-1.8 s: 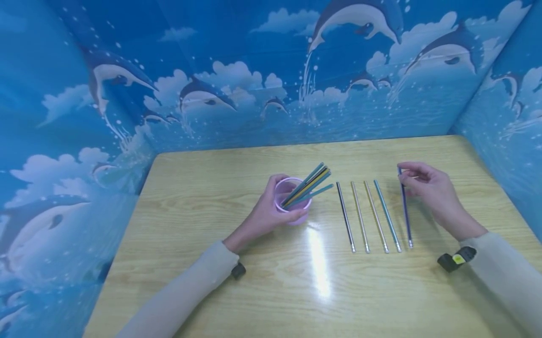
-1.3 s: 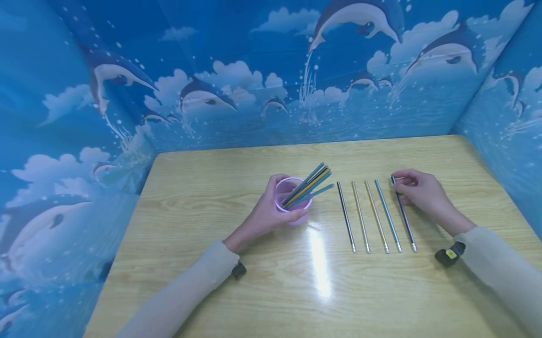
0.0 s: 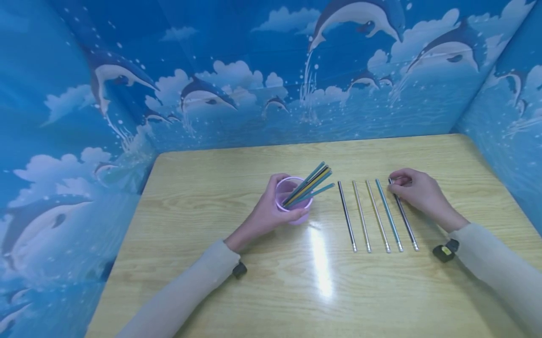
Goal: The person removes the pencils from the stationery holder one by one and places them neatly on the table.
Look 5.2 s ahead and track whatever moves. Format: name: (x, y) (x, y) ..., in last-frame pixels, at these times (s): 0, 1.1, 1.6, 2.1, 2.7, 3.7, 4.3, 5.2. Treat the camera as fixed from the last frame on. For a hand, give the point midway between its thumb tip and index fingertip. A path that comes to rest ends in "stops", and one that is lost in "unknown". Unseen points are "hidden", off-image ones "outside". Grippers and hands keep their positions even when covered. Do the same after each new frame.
teal pencil: (311, 195) (311, 195) (311, 195) (311, 195) (316, 194) (356, 178) (397, 182) (422, 205)
right hand: (390, 182) (394, 168) (361, 179) (329, 189) (334, 186) (380, 157) (415, 146) (414, 161)

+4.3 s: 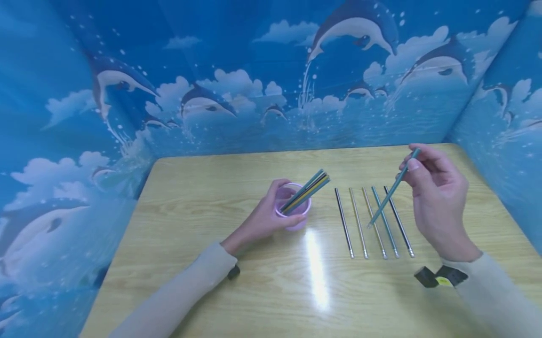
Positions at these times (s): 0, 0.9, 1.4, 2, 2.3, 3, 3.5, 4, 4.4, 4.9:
teal pencil: (393, 189) (417, 211) (417, 216) stops
right hand: (409, 154) (409, 169) (405, 181) (400, 187) (397, 189) (397, 189) (401, 178) (386, 171) (349, 180) (324, 185)

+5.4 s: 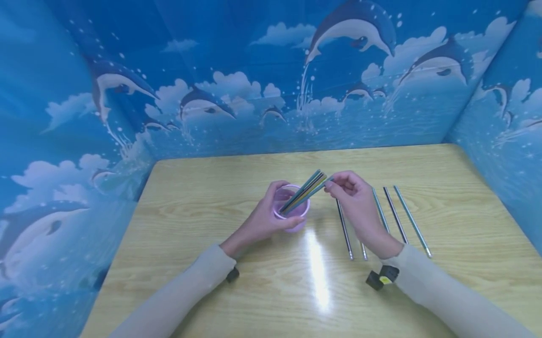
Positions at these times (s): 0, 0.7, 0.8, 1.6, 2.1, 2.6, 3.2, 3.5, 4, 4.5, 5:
teal pencil: (310, 195) (326, 191) (332, 187) (365, 180) (394, 196) (413, 206) (431, 213) (427, 215) (424, 218) stops
right hand: (327, 182) (352, 168) (356, 166) (391, 155) (408, 157) (417, 165) (418, 177) (415, 181) (408, 186) (409, 186) (412, 181)

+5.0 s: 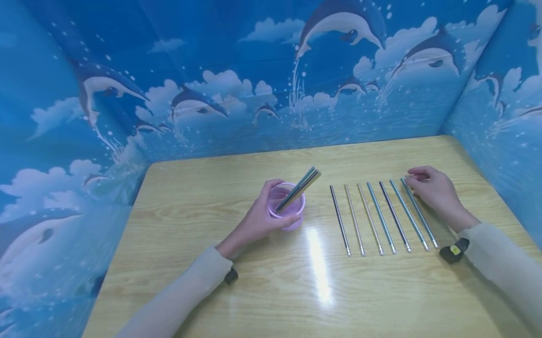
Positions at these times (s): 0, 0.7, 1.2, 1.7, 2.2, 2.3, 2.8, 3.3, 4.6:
yellow pencil: (301, 192) (301, 192) (301, 192) (301, 192) (300, 193) (300, 193) (308, 193) (326, 184) (393, 193)
right hand: (408, 175) (385, 167) (351, 168) (322, 176) (316, 177) (317, 178) (332, 174) (350, 166) (407, 156)

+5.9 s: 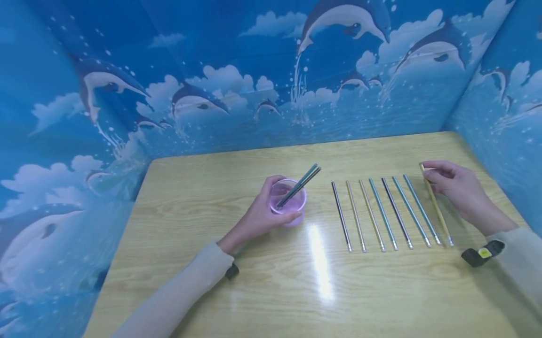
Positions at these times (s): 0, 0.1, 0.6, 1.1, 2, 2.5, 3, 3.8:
right hand: (421, 168) (420, 170) (418, 171) (420, 174) (425, 167) (412, 170) (362, 174) (315, 173)

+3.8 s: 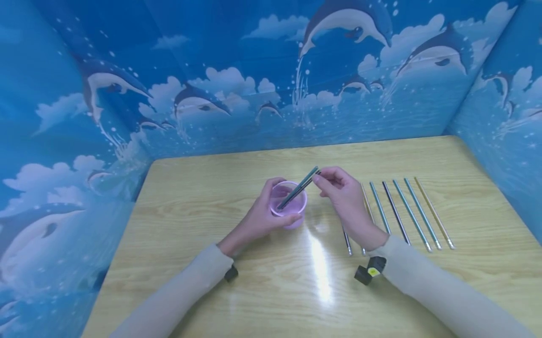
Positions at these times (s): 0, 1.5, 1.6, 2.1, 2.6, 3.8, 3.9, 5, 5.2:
black pencil: (300, 191) (359, 178) (363, 180) (384, 192) (412, 198) (448, 209) stops
right hand: (315, 176) (383, 144) (386, 144) (403, 150) (418, 156) (430, 175) stops

